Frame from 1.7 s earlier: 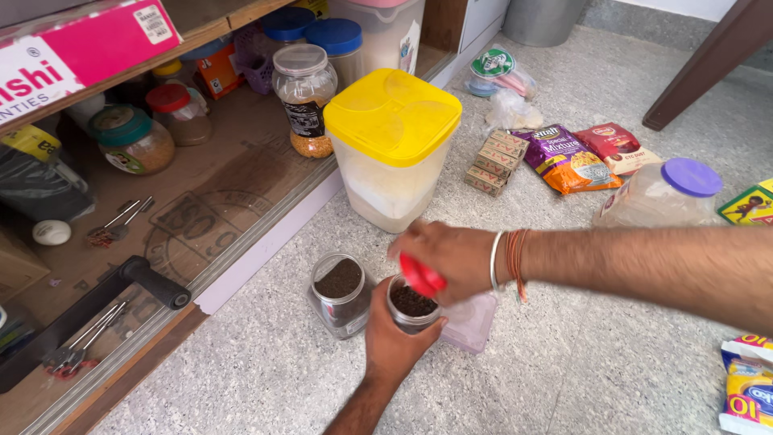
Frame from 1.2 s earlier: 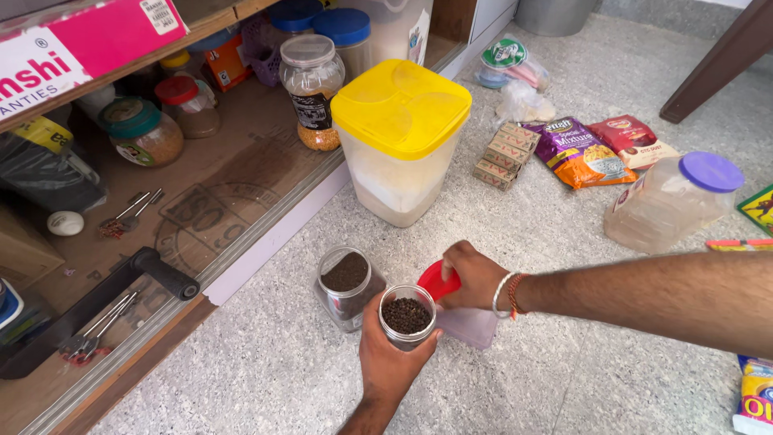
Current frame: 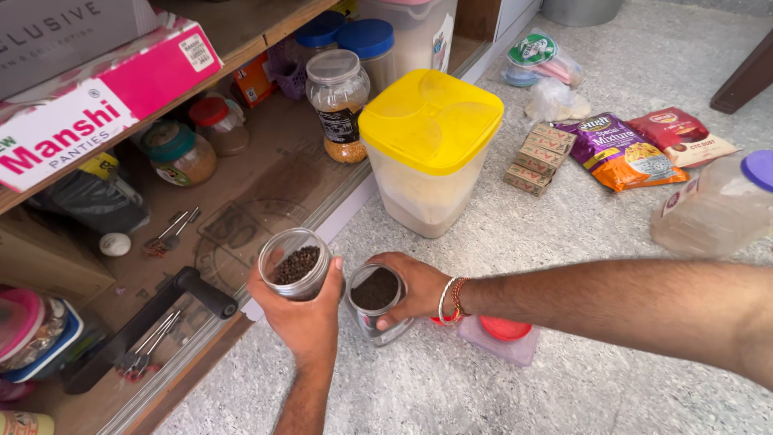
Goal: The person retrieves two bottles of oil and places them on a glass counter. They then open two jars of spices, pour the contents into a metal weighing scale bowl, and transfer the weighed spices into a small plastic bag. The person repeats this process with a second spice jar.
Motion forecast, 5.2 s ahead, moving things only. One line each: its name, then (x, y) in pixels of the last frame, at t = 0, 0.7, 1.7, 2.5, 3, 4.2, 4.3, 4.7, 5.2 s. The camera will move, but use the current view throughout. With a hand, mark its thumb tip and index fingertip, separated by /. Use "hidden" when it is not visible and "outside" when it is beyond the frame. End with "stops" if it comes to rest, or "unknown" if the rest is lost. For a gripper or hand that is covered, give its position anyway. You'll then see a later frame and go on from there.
small clear jar of peppercorns: (295, 267) (410, 226) hidden hidden hidden hidden hidden hidden hidden
larger labelled jar of fine dark spice: (379, 303) (521, 230) hidden hidden hidden hidden hidden hidden hidden
left hand: (339, 263)/(271, 253) (452, 233)/(393, 200) unknown
right hand: (384, 329)/(368, 266) (498, 259)/(537, 187) unknown

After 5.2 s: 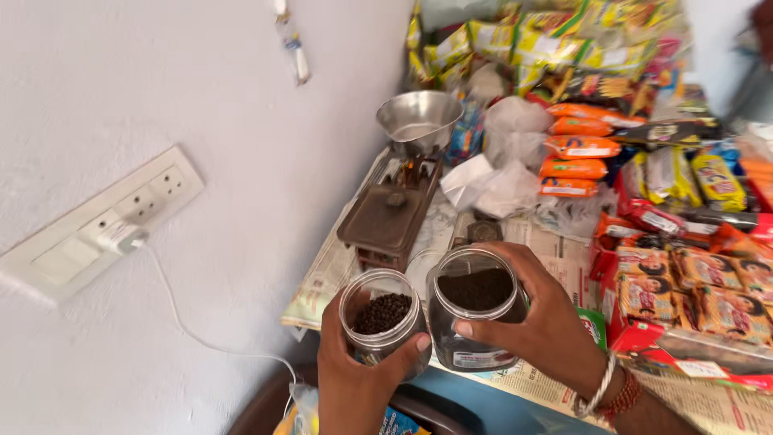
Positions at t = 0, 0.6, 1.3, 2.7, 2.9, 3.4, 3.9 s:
small clear jar of peppercorns: (382, 319) (451, 247) (497, 229) (504, 263) stops
larger labelled jar of fine dark spice: (475, 309) (549, 227) (558, 220) (547, 194) stops
small hexagonal metal weight: (395, 199) (395, 199) (395, 199) (395, 199) (395, 199) (395, 199) (385, 219)
left hand: (425, 335)/(359, 278) (484, 267)/(437, 218) (519, 254)/(477, 214) (453, 288)/(442, 274) (449, 285)/(439, 272) (452, 280)/(440, 270) (462, 263)/(452, 253)
right hand: (461, 321)/(475, 243) (524, 241)/(545, 188) (549, 255)/(572, 214) (473, 248)/(468, 243) (467, 256)/(457, 251) (448, 260)/(442, 249) (389, 234)/(377, 220)

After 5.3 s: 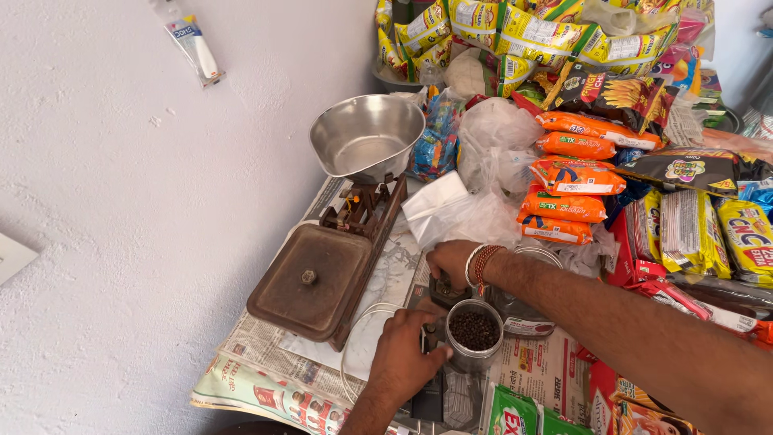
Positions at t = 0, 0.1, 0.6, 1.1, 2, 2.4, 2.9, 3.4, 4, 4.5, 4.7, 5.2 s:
small clear jar of peppercorns: (473, 335) (473, 335) (481, 326) (418, 244) (454, 190) (461, 175) (458, 163) (450, 122) (436, 110) (415, 105) (401, 92) (391, 84)
steel weighing scale bowl: (367, 137) (367, 137) (367, 137) (367, 137) (370, 133) (394, 103) (341, 84) (363, 138) (363, 143) stops
left hand: (447, 353)/(432, 318) (457, 369)/(439, 312) (496, 361)/(464, 293) (439, 260)/(403, 227) (372, 177)/(360, 178) (351, 153)/(341, 159) (340, 140)/(316, 131) (361, 170)/(342, 183) (364, 174)/(345, 182) (379, 229)/(340, 209) (390, 265)/(359, 239) (422, 299)/(399, 272)
right hand: (459, 287)/(440, 275) (463, 290)/(445, 278) (461, 293)/(440, 278) (434, 253)/(411, 215) (436, 232)/(453, 163) (439, 219)/(463, 151) (437, 208)/(462, 140) (436, 170)/(462, 89) (432, 154)/(447, 83) (426, 142)/(417, 72) (417, 129)/(399, 62) (415, 114)/(384, 55)

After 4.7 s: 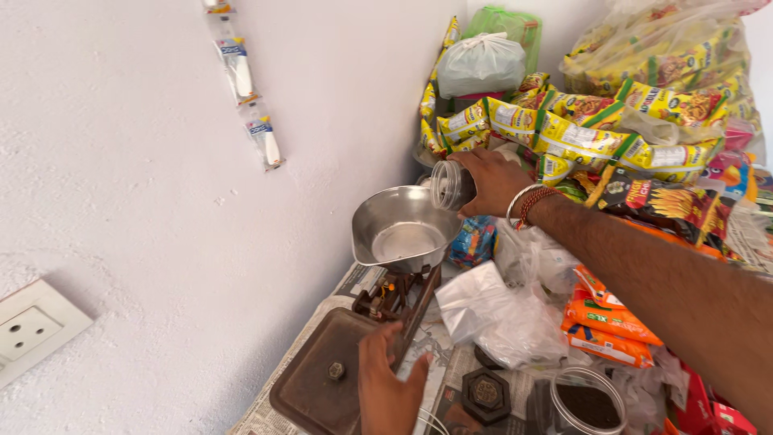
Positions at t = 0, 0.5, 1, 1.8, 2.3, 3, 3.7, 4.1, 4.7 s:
small clear jar of peppercorns: (454, 185) (445, 176) (440, 181) (433, 187) (426, 189) (426, 185) (434, 193) (434, 193) (444, 195)
left hand: (425, 358)/(395, 324) (454, 401)/(431, 364) (456, 372)/(425, 329) (443, 356)/(407, 316) (448, 349)/(409, 314) (448, 342)/(414, 304) (424, 322)/(394, 292) (428, 318)/(396, 290) (428, 313)/(399, 285)
right hand: (464, 218)/(453, 156) (463, 203)/(440, 148) (460, 202)/(430, 155) (459, 204)/(421, 163) (452, 205)/(414, 165) (450, 201)/(414, 159) (455, 211)/(424, 167) (456, 217)/(426, 164) (460, 215)/(435, 167)

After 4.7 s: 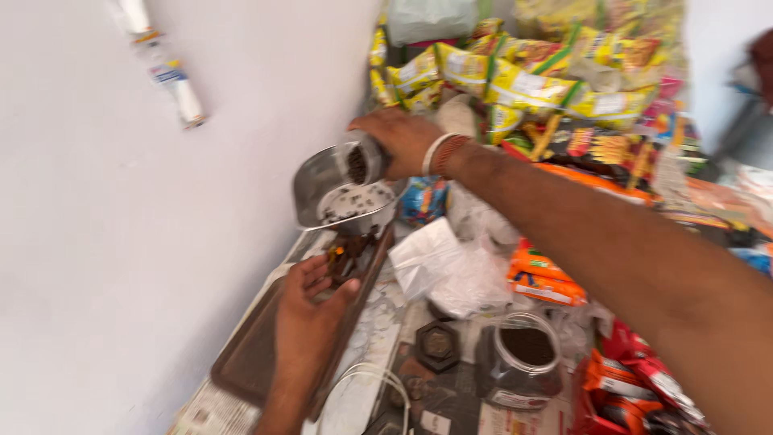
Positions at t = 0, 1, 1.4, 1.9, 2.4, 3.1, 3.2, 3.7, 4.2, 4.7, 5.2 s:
small clear jar of peppercorns: (364, 160) (363, 158) (358, 154) (357, 154) (351, 153) (348, 153) (347, 152) (352, 156) stops
left hand: (353, 285)/(323, 260) (358, 285)/(325, 262) (359, 289)/(326, 265) (360, 289)/(327, 264) (361, 291)/(327, 266) (361, 292)/(327, 266) (360, 290)/(326, 264) (359, 291)/(325, 265) (358, 292)/(319, 264) (353, 285)/(310, 254) (336, 251)/(290, 215)
right hand: (383, 179)/(350, 129) (382, 170)/(346, 129) (385, 166)/(343, 128) (384, 171)/(342, 127) (377, 167)/(336, 125) (377, 169)/(334, 123) (377, 170)/(333, 123) (377, 172)/(336, 126) stops

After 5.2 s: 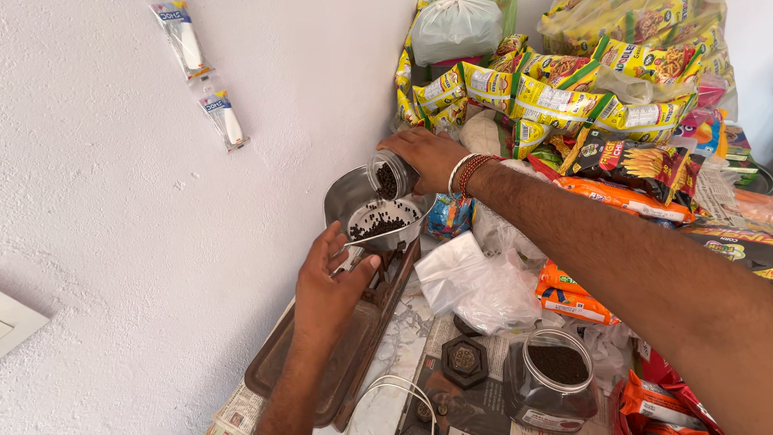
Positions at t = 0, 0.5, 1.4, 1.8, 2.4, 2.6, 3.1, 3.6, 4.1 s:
small clear jar of peppercorns: (393, 175) (392, 179) (396, 186) (395, 183) (391, 182) (391, 185) (394, 180) (393, 175) (413, 182)
left hand: (375, 262)/(334, 225) (367, 261)/(328, 228) (365, 257)/(329, 227) (363, 258)/(328, 229) (362, 256)/(325, 231) (361, 256)/(325, 232) (360, 257)/(327, 233) (360, 258)/(327, 234) (364, 263)/(335, 238)
right hand: (417, 194)/(381, 148) (416, 199)/(382, 152) (419, 203)/(382, 158) (416, 204)/(383, 156) (412, 198)/(381, 155) (415, 198)/(381, 158) (416, 203)/(385, 153) (416, 203)/(389, 145) (402, 204)/(407, 158)

